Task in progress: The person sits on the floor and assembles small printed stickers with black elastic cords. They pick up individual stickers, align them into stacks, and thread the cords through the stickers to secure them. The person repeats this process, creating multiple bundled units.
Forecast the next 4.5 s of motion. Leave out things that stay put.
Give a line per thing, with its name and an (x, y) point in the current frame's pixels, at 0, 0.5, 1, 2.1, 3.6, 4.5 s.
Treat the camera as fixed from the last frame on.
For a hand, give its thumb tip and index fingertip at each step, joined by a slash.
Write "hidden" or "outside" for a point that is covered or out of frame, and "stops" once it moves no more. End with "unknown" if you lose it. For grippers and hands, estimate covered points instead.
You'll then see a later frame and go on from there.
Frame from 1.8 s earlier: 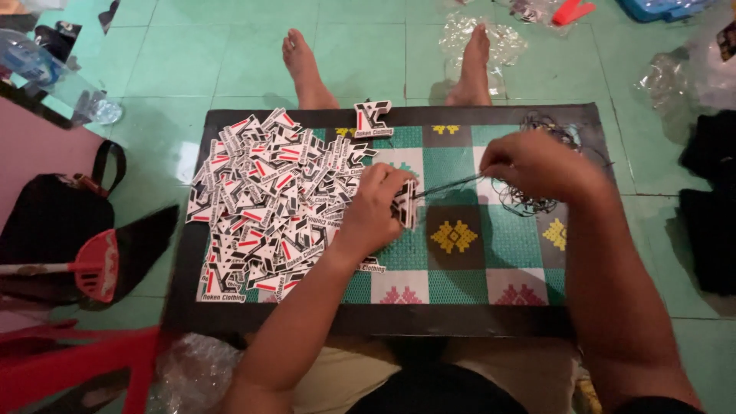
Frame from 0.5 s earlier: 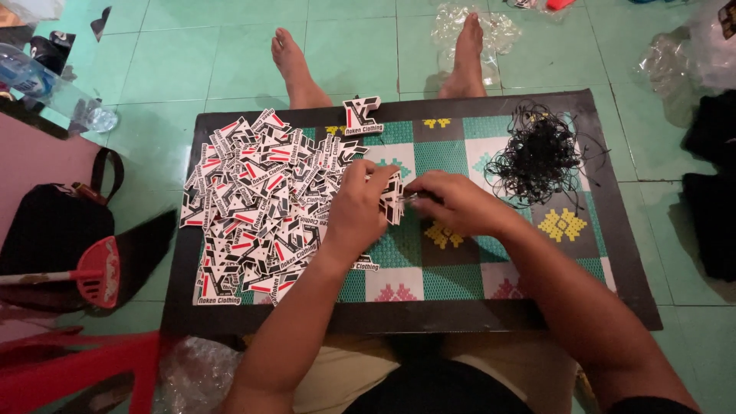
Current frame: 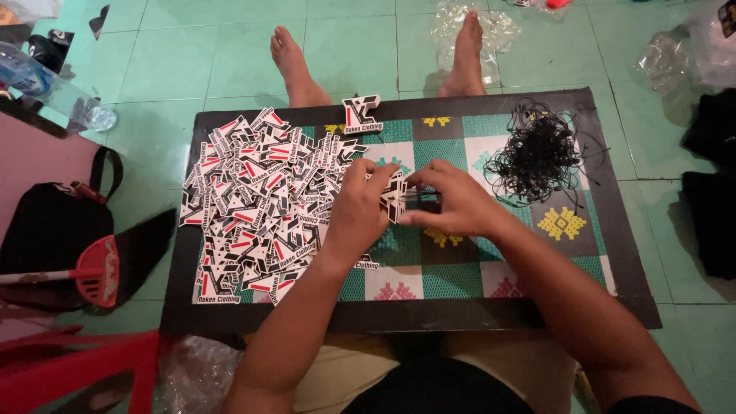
stack of printed stickers with black cords: (396, 198) (399, 199) (399, 197) (421, 191) (430, 200) (425, 202)
left hand: (381, 199)/(396, 169) (394, 207)/(403, 168) (403, 221)/(401, 179) (405, 210)/(412, 168) (416, 187)/(425, 174) (415, 218)/(419, 189)
right hand: (403, 213)/(405, 185) (399, 214)/(409, 206) (405, 217)/(415, 210) (434, 206)/(440, 183) (439, 217)/(440, 190) (437, 219)/(438, 189)

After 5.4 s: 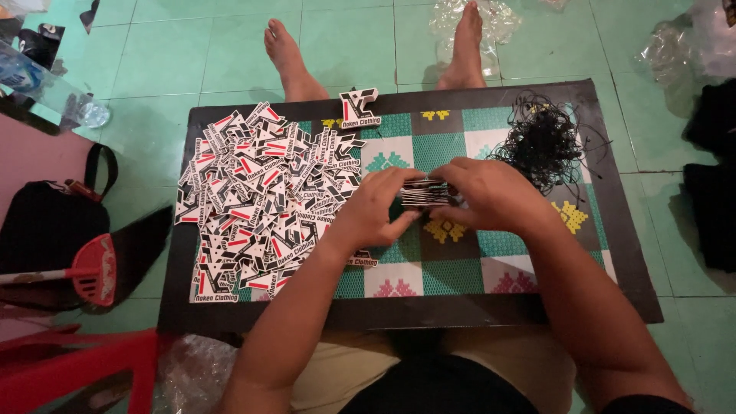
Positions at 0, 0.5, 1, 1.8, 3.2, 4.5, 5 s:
stack of printed stickers with black cords: (424, 192) (426, 194) (428, 192) (424, 194) (399, 104) stops
left hand: (417, 216)/(425, 176) (419, 211)/(422, 180) (420, 209)/(426, 169) (415, 208)/(414, 183) (380, 174)/(365, 145) (362, 135)/(358, 86) (359, 118)/(348, 85)
right hand: (438, 214)/(436, 178) (438, 211)/(434, 185) (439, 206)/(435, 182) (432, 206)/(431, 183) (398, 104)/(405, 92) (397, 106)/(399, 98) (395, 106)/(403, 94)

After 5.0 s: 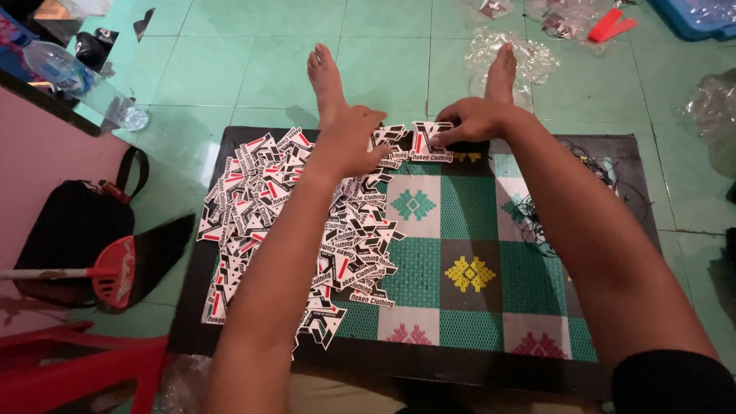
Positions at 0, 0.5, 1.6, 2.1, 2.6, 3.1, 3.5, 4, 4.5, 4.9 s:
left hand: (394, 150)/(386, 117) (361, 181)/(353, 143) (370, 163)/(361, 169) (376, 167)/(367, 164) (379, 167)/(367, 161) (382, 169)/(366, 164) (381, 168)/(366, 166) (383, 169)/(367, 161) (375, 198)/(360, 166) (369, 210)/(359, 175)
right hand: (430, 140)/(438, 127) (426, 119)/(438, 91) (396, 172)/(385, 117) (416, 173)/(410, 102) (429, 167)/(418, 111) (432, 167)/(416, 116) (427, 168)/(411, 121) (426, 170)/(412, 120) (436, 206)/(424, 164) (428, 236)/(420, 200)

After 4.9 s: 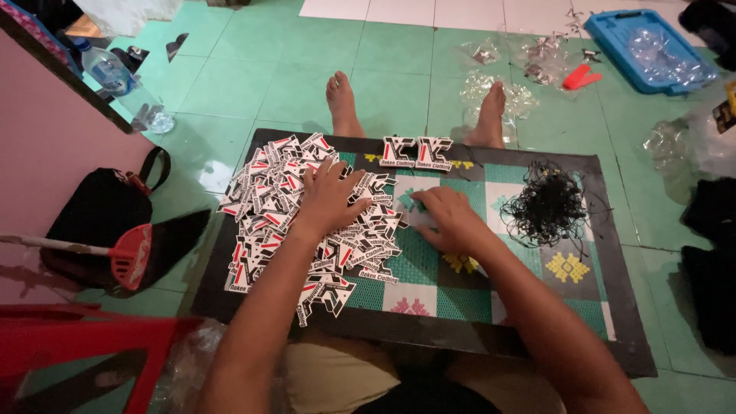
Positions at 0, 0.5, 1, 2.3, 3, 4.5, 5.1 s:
single printed logo sticker: hidden hidden hidden (436, 187) (442, 194) (459, 213) (458, 217)
left hand: (369, 200)/(362, 172) (339, 186)/(324, 166) (323, 186)/(308, 162) (428, 185)/(428, 180) (421, 189)/(426, 176) (463, 220)/(454, 217) (464, 217)/(463, 216)
right hand: (418, 227)/(412, 195) (417, 228)/(411, 197) (419, 230)/(413, 196) (474, 196)/(472, 171) (448, 204)/(453, 195) (561, 176)/(564, 178) (518, 167)/(512, 167)

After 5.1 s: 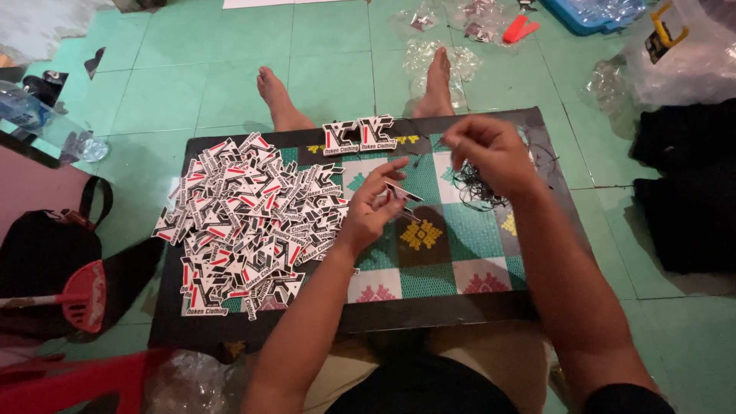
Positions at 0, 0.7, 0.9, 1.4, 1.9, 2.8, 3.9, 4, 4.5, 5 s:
single printed logo sticker: (399, 201) (387, 190) (387, 192) (383, 179) (392, 186) (394, 188) (393, 198) (391, 208) (391, 214) (392, 219)
thin black elastic cord: (438, 147) (422, 168) (422, 169) (424, 172) (410, 172) (414, 173) hidden hidden (378, 190) (376, 198)
left hand: (405, 200)/(404, 199) (387, 187)/(380, 194) (389, 188)/(382, 195) (392, 179)/(383, 187) (402, 188)/(391, 186) (398, 190)/(390, 188) (382, 184)/(397, 195) (368, 170)/(392, 202) (346, 161)/(354, 170) (347, 163)/(346, 171)
right hand: (449, 139)/(444, 141) (452, 174)/(448, 156) (442, 178)/(440, 165) (421, 176)/(425, 165) (413, 172)/(415, 171) (420, 167)/(423, 167) (409, 186)/(413, 176) (404, 200)/(403, 180) (404, 206)/(401, 177) (405, 208)/(393, 193)

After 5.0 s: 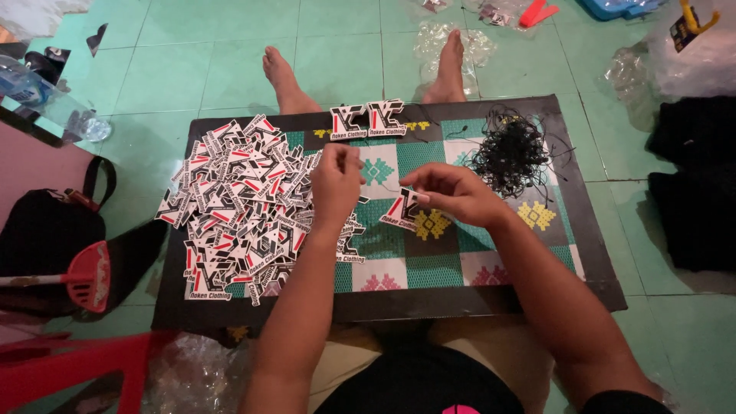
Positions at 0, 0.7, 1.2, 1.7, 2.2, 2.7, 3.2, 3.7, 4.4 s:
single printed logo sticker: (403, 209) (403, 188) (404, 186) (403, 184) (400, 180) (401, 195) (401, 205) stops
thin black elastic cord: (386, 187) (412, 166) hidden hidden hidden hidden (396, 172) (402, 162) (404, 164)
left hand: (358, 150)/(356, 158) (392, 189)/(391, 174) (396, 185)/(392, 177) (392, 188)/(390, 174) (392, 184)/(386, 170) (377, 158)/(387, 152) (385, 172)/(397, 162) (330, 161)/(339, 147) (352, 213)/(351, 190)
right hand: (417, 199)/(405, 182) (427, 164)/(422, 159) (419, 108)/(457, 30) (442, 111)/(440, 94) (464, 149)/(460, 137) (411, 181)/(410, 171) (410, 190)/(413, 186) (408, 200)/(409, 185) (417, 185)/(420, 177)

